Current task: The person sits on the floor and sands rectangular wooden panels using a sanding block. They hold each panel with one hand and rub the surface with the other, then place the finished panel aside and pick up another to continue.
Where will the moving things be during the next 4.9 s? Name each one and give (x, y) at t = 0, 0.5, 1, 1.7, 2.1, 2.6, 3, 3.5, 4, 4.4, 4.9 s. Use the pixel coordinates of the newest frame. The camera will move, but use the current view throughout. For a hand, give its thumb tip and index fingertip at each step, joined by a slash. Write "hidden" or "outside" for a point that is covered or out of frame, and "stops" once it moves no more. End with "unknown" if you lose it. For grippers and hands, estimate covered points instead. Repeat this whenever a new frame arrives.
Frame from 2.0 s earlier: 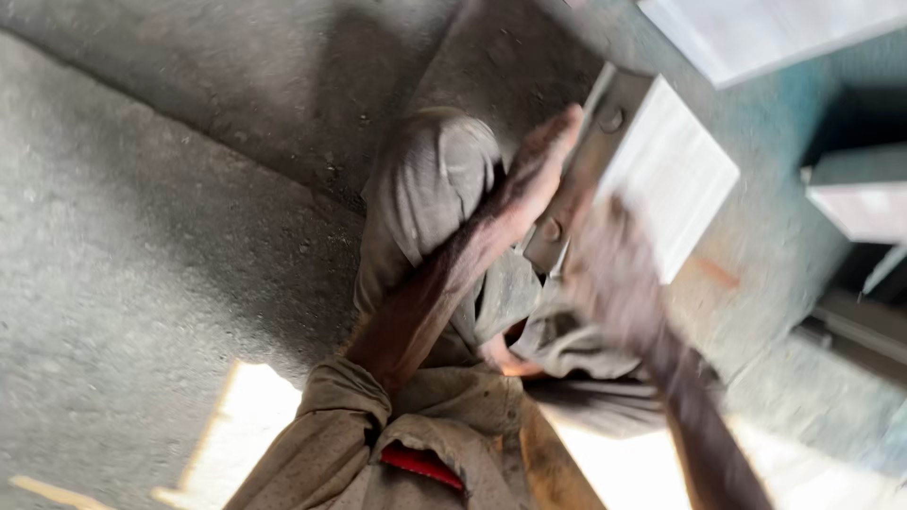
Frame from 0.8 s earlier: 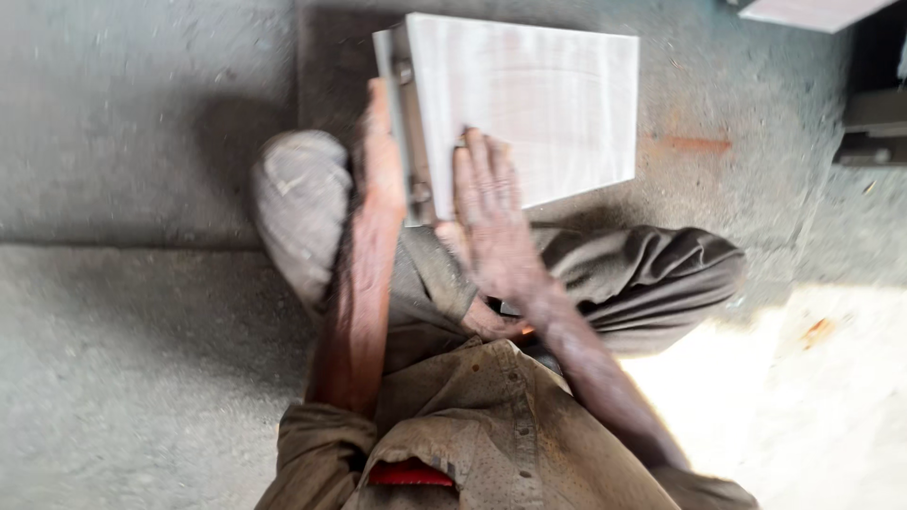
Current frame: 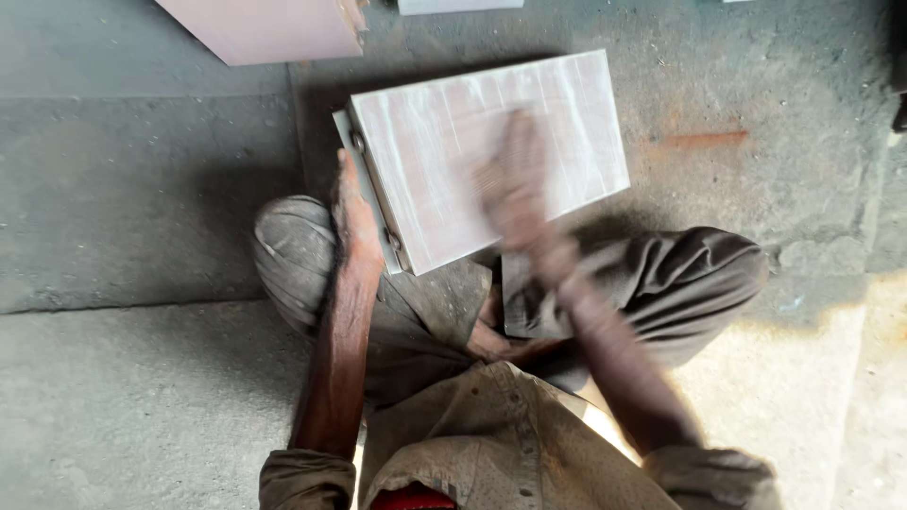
whitish rectangular panel box: (482, 156) (489, 158) (490, 171) (481, 180) (487, 178) (500, 174) (502, 169) (494, 159) (487, 159) (497, 161) (506, 161)
small yellowish sanding block: (507, 173) (380, 189) (392, 167) (530, 100) (596, 102) (553, 110) (624, 174) (608, 191) (508, 197) (496, 180) (394, 188)
left hand: (340, 153)/(366, 145) (353, 176)/(344, 160) (316, 192)/(354, 127) (336, 176)/(373, 158) (347, 185)/(375, 178) (348, 175)/(390, 160) (354, 170)/(367, 162) (341, 164)/(345, 155) (342, 164)/(354, 153) (347, 172)/(352, 141) (353, 164)/(375, 158)
right hand: (479, 154)/(517, 104) (409, 186)/(416, 127) (412, 175)/(425, 117) (494, 91)/(525, 50) (529, 85)/(556, 44) (522, 110)/(547, 71) (549, 164)/(564, 126) (547, 175)/(584, 137) (497, 207)/(513, 162) (477, 166)/(492, 119) (418, 192)/(434, 132)

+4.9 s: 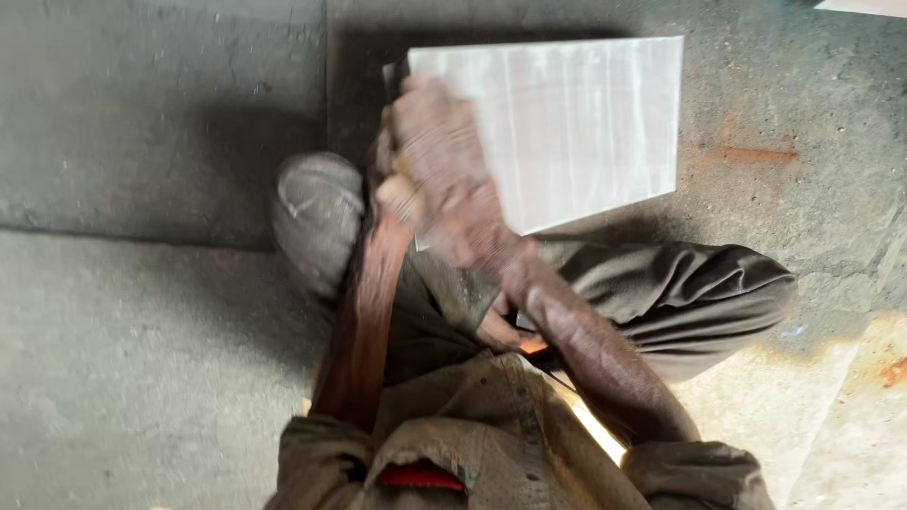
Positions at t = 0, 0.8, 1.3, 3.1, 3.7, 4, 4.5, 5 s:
whitish rectangular panel box: (546, 137) (543, 145) (564, 137) (547, 133) (553, 142) (568, 130) (576, 117) (573, 113)
small yellowish sanding block: (425, 149) (577, 62) (506, 82) (453, 153) (471, 108) (480, 84) (473, 81) (491, 225)
left hand: (385, 115)/(405, 113) (387, 129)/(403, 130) (399, 118)/(426, 117) (380, 110)/(409, 107) (395, 120)/(438, 127) (403, 112)/(441, 106) (414, 96)/(450, 92) (417, 101)/(441, 91)
right hand: (449, 157)/(479, 93) (549, 30)/outside (491, 100)/(522, 37) (474, 139)/(503, 78) (533, 75)/(564, 17) (458, 111)/(493, 40) (429, 127)/(462, 42) (449, 234)/(473, 159)

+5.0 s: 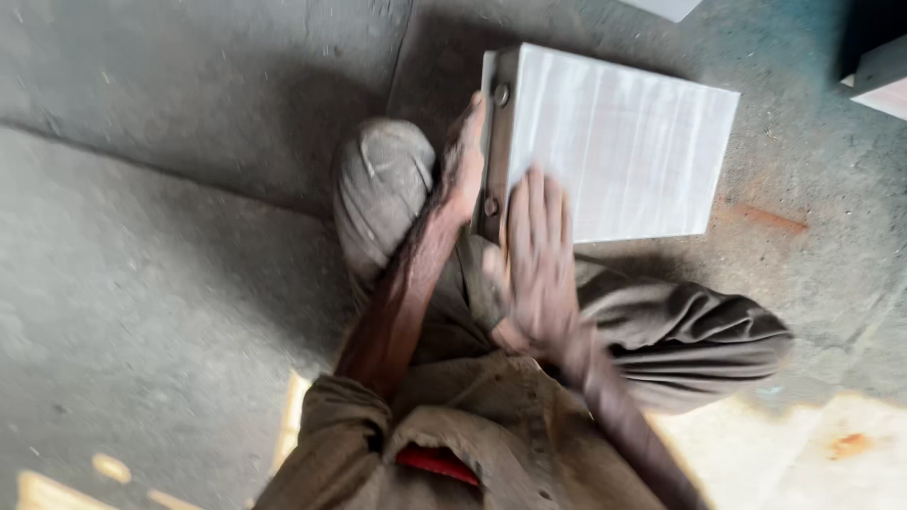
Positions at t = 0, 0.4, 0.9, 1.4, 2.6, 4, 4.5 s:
whitish rectangular panel box: (612, 149) (615, 144) (617, 144) (617, 147) (612, 149) (609, 153) (590, 159)
small yellowish sanding block: (531, 234) (527, 251) (534, 256) (537, 132) (530, 247) (566, 148) (589, 230)
left hand: (472, 102)/(489, 99) (475, 98)/(493, 92) (474, 97)/(486, 91) (479, 99)/(501, 95) (470, 106)/(486, 103) (457, 103)/(468, 98) (450, 108)/(452, 105)
right hand: (490, 235)/(527, 168) (487, 248)/(522, 179) (493, 254)/(525, 179) (495, 153)/(534, 80) (491, 247)/(524, 180) (524, 178)/(568, 122) (558, 215)/(606, 172)

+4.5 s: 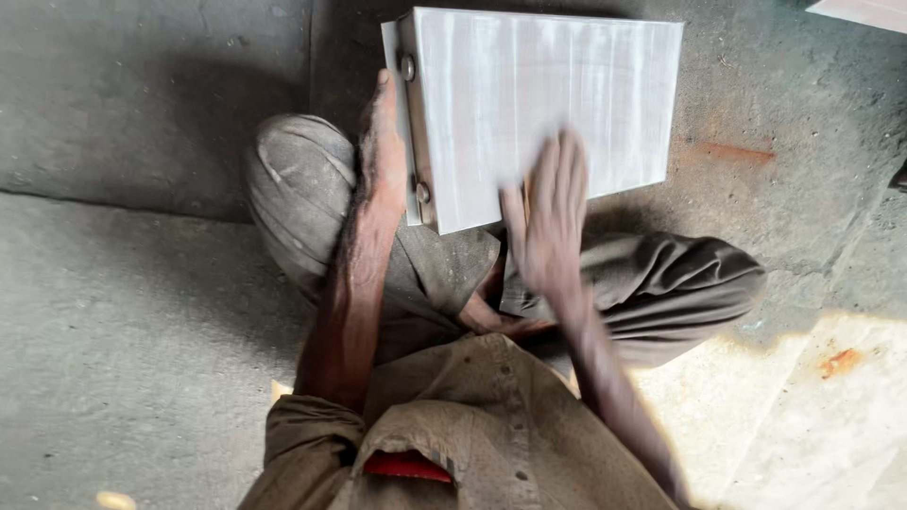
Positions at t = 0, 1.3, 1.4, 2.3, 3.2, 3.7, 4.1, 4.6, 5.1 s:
whitish rectangular panel box: (541, 113) (489, 130) (483, 129) (485, 130) (477, 121) (471, 111) (474, 103) (479, 101) (488, 113)
small yellowish sanding block: (547, 191) (610, 199) (608, 165) (608, 111) (543, 190) (615, 197) (565, 209) (560, 205) (607, 156)
left hand: (379, 82)/(387, 77) (330, 97)/(346, 92) (332, 97)/(340, 92) (324, 99)/(339, 97) (319, 94)/(330, 84) (316, 82)/(323, 76) (314, 75)/(310, 63) (319, 70)/(330, 54) (325, 81)/(341, 70)
right hand: (511, 180)/(557, 126) (588, 168)/(632, 145) (587, 139)/(626, 129) (588, 92)/(633, 83) (541, 181)/(589, 149) (558, 191)/(595, 165) (566, 186)/(606, 167) (553, 186)/(596, 162) (539, 139)/(573, 102)

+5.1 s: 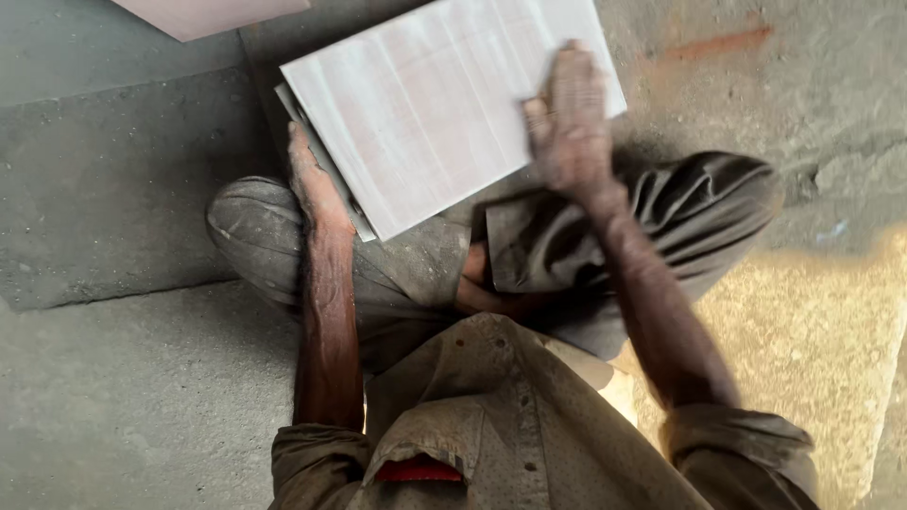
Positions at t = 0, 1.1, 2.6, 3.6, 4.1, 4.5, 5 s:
whitish rectangular panel box: (451, 102) (499, 86) (483, 97) (490, 99) (506, 69) (501, 64) (504, 57)
small yellowish sanding block: (565, 99) (367, 84) (579, 42) outside (437, 190) (444, 194) (386, 88)
left hand: (290, 132)/(311, 116) (330, 123)/(360, 120) (327, 126)/(365, 113) (337, 128)/(382, 122) (349, 110)/(389, 97) (348, 101)/(378, 88) (350, 91)/(382, 78)
right hand: (487, 109)/(512, 60) (385, 84)/(383, 14) (515, 35)/outside outside (404, 219)/(400, 137) (406, 211)/(404, 130) (366, 145)/(369, 58)

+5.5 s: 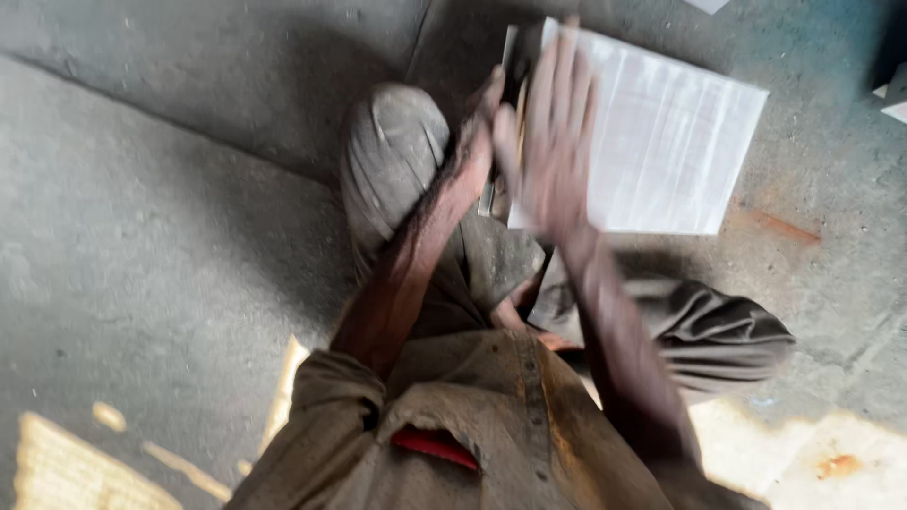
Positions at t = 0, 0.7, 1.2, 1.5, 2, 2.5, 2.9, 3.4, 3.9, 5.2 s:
whitish rectangular panel box: (635, 139) (633, 137) (627, 145) (624, 145) (620, 148) (612, 149) (611, 152) (594, 160) (589, 151) (586, 164)
small yellowish sanding block: (548, 106) (545, 178) (568, 100) (565, 242) (589, 149) (615, 115) (614, 149) (636, 111) (699, 221) (720, 128)
left hand: (494, 72)/(514, 68) (489, 81)/(508, 75) (487, 85)/(508, 85) (482, 88)/(487, 82) (478, 91)/(488, 87) (469, 89)/(476, 91) (469, 88)/(472, 92) (455, 92)/(477, 106) (453, 88)/(467, 91) (449, 98)/(476, 113)
right hand: (500, 133)/(553, 67) (504, 175)/(551, 114) (522, 125)/(577, 66) (534, 222)/(579, 181) (549, 151)/(604, 102) (567, 146)/(621, 101) (572, 161)/(621, 115) (611, 87)/(659, 44) (657, 177)/(708, 158) (679, 82)/(733, 61)

